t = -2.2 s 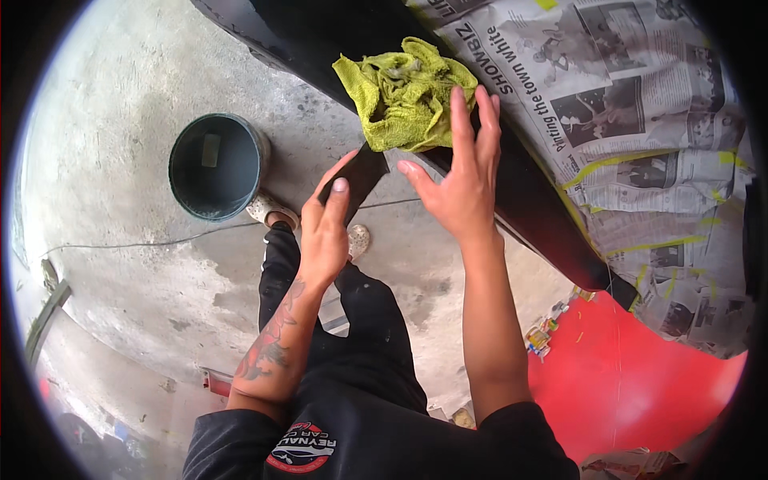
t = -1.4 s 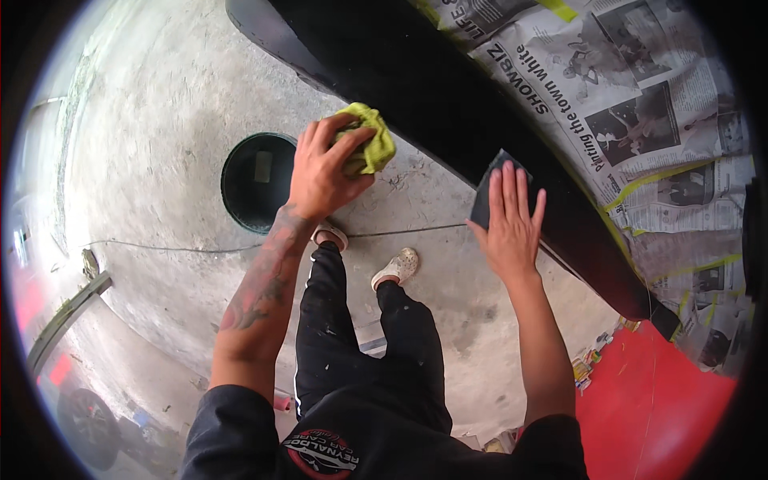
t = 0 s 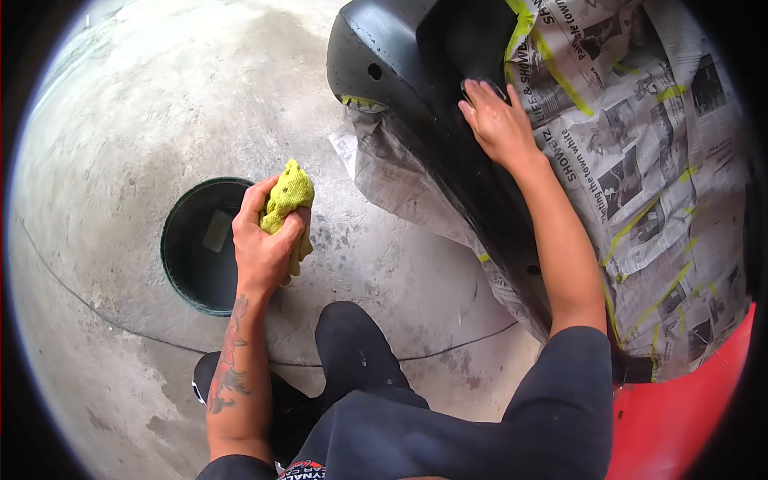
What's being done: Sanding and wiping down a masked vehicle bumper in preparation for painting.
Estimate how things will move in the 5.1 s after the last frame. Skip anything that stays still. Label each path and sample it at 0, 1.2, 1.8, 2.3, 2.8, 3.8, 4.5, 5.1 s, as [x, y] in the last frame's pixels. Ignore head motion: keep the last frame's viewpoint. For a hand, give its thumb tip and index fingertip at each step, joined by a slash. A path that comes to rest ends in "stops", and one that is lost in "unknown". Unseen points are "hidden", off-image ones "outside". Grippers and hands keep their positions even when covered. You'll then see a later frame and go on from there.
yellow-green cloth: [289, 210] [322, 229] [328, 226] [335, 219] [327, 207] [427, 208] [513, 207] [505, 198]
dark folded sandpaper: [482, 96] [470, 53] [487, 92] [518, 148] [536, 197] [594, 332] [613, 350] [630, 357]
left hand: [295, 211]/[286, 180] [329, 228]/[320, 192] [337, 225]/[325, 187] [343, 213]/[333, 182] [330, 200]/[327, 179] [430, 219]/[438, 177] [515, 215]/[535, 187] [509, 210]/[525, 174]
right hand: [464, 102]/[470, 80] [467, 67]/[477, 35] [495, 101]/[478, 74] [508, 171]/[513, 139] [523, 211]/[538, 185] [593, 329]/[595, 325] [609, 348]/[616, 349] [631, 352]/[631, 355]

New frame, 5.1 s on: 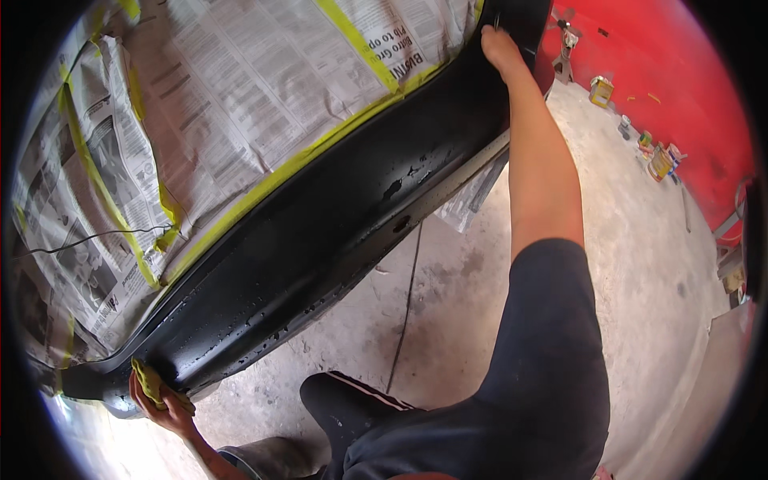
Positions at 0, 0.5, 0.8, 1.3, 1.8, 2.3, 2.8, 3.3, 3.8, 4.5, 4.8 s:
yellow-green cloth: [154, 385] [155, 385] [154, 386] [153, 389] [155, 385] [173, 388] [169, 443] [198, 461] outside outside outside
dark folded sandpaper: [496, 26] [513, 40] [528, 33] [463, 71] [492, 51] [295, 223] [275, 254] [144, 358] [150, 356] [118, 357] [127, 358]
left hand: [158, 389]/[133, 369] [159, 386]/[134, 369] [158, 388]/[132, 370] [157, 388]/[133, 372] [159, 384]/[135, 367] [181, 392]/[153, 376] [173, 445]/[154, 434] [193, 462]/[183, 454] outside outside outside
right hand: [484, 26]/[495, 24] [511, 33]/[513, 24] [535, 45]/[524, 20] [450, 77]/[467, 64] [479, 52]/[485, 49] [288, 255]/[283, 208] [302, 262]/[253, 238] [152, 368]/[136, 346] [161, 374]/[136, 341] [125, 376]/[110, 345] [134, 378]/[121, 346]

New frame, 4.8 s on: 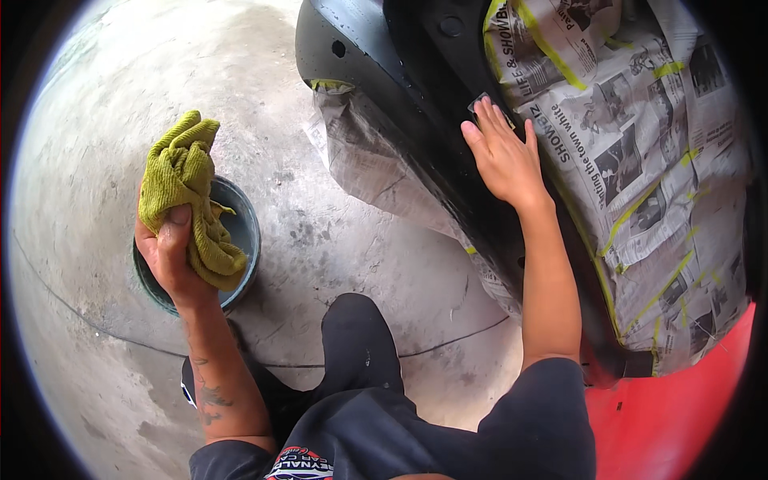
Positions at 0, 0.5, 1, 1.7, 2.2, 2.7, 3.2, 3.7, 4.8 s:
yellow-green cloth: [187, 192] [202, 186] [190, 191] [413, 198] [548, 248] [498, 238] [186, 223] [206, 255] [215, 195]
dark folded sandpaper: [486, 114] [525, 219] [574, 303] [599, 363] [603, 378] [573, 338] [240, 249] hidden hidden
left hand: [176, 199]/[177, 155] [190, 183]/[189, 149] [167, 192]/[182, 154] [419, 206]/[429, 149] [542, 258]/[563, 227] [500, 246]/[510, 208] [158, 196]/[173, 186] [185, 243]/[183, 219] [196, 221]/[185, 194]
right hand: [464, 119]/[481, 96] [502, 231]/[541, 192] [351, 40]/[381, 9] [593, 357]/[605, 359] [606, 373]/[611, 372] [559, 344]/[577, 322] [242, 219]/[254, 199] [207, 252]/[206, 225] [247, 177]/[234, 151]

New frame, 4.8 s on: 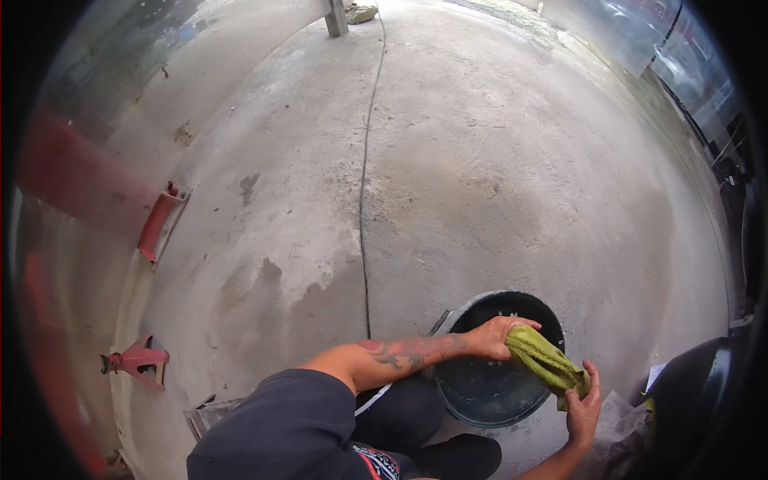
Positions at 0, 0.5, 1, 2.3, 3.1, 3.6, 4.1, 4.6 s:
yellow-green cloth: [546, 362] [542, 328] [520, 368] [461, 383] [504, 318] [579, 183] [702, 318] hidden
left hand: [520, 353]/[539, 328] [549, 331]/[556, 301] [505, 357]/[533, 353] [473, 391]/[464, 388] [514, 298]/[510, 300] [544, 121]/[550, 128] [710, 158]/[702, 168] [648, 289]/[643, 297]
right hand: [568, 389]/[585, 358] [527, 350]/[520, 333] [502, 365]/[509, 345] [476, 360]/[483, 361] [504, 326]/[539, 313] [616, 336]/[623, 327] outside/[628, 469] unknown

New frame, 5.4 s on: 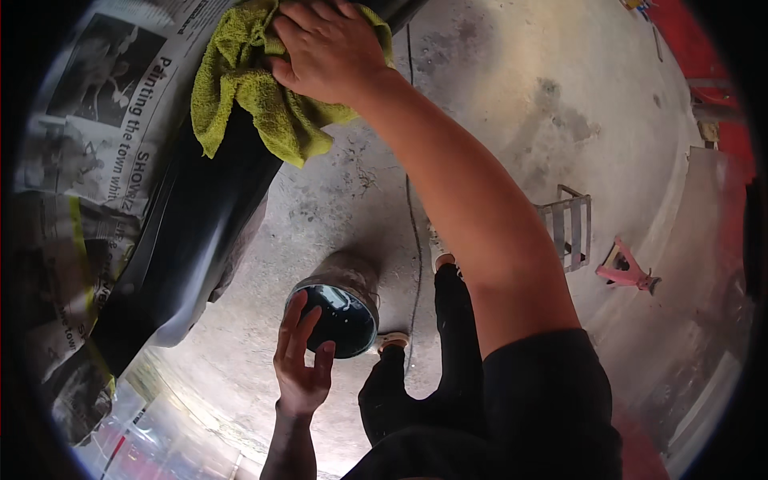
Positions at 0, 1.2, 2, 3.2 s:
yellow-green cloth: [274, 84] outside hidden outside
left hand: [330, 335]/[318, 301] [584, 145]/[567, 126] [596, 168]/[576, 156] [562, 105]/[541, 100]
right hand: [279, 59]/[283, 20] outside unknown

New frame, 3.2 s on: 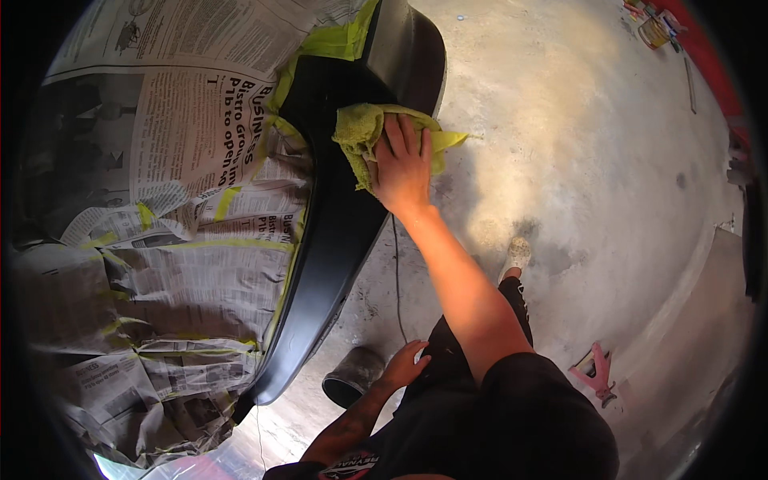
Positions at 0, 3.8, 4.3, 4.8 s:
yellow-green cloth: [386, 142] [281, 1] [434, 80] [407, 47]
right hand: [376, 151]/[380, 127] outside [433, 52]/[429, 59] [397, 55]/[385, 45]

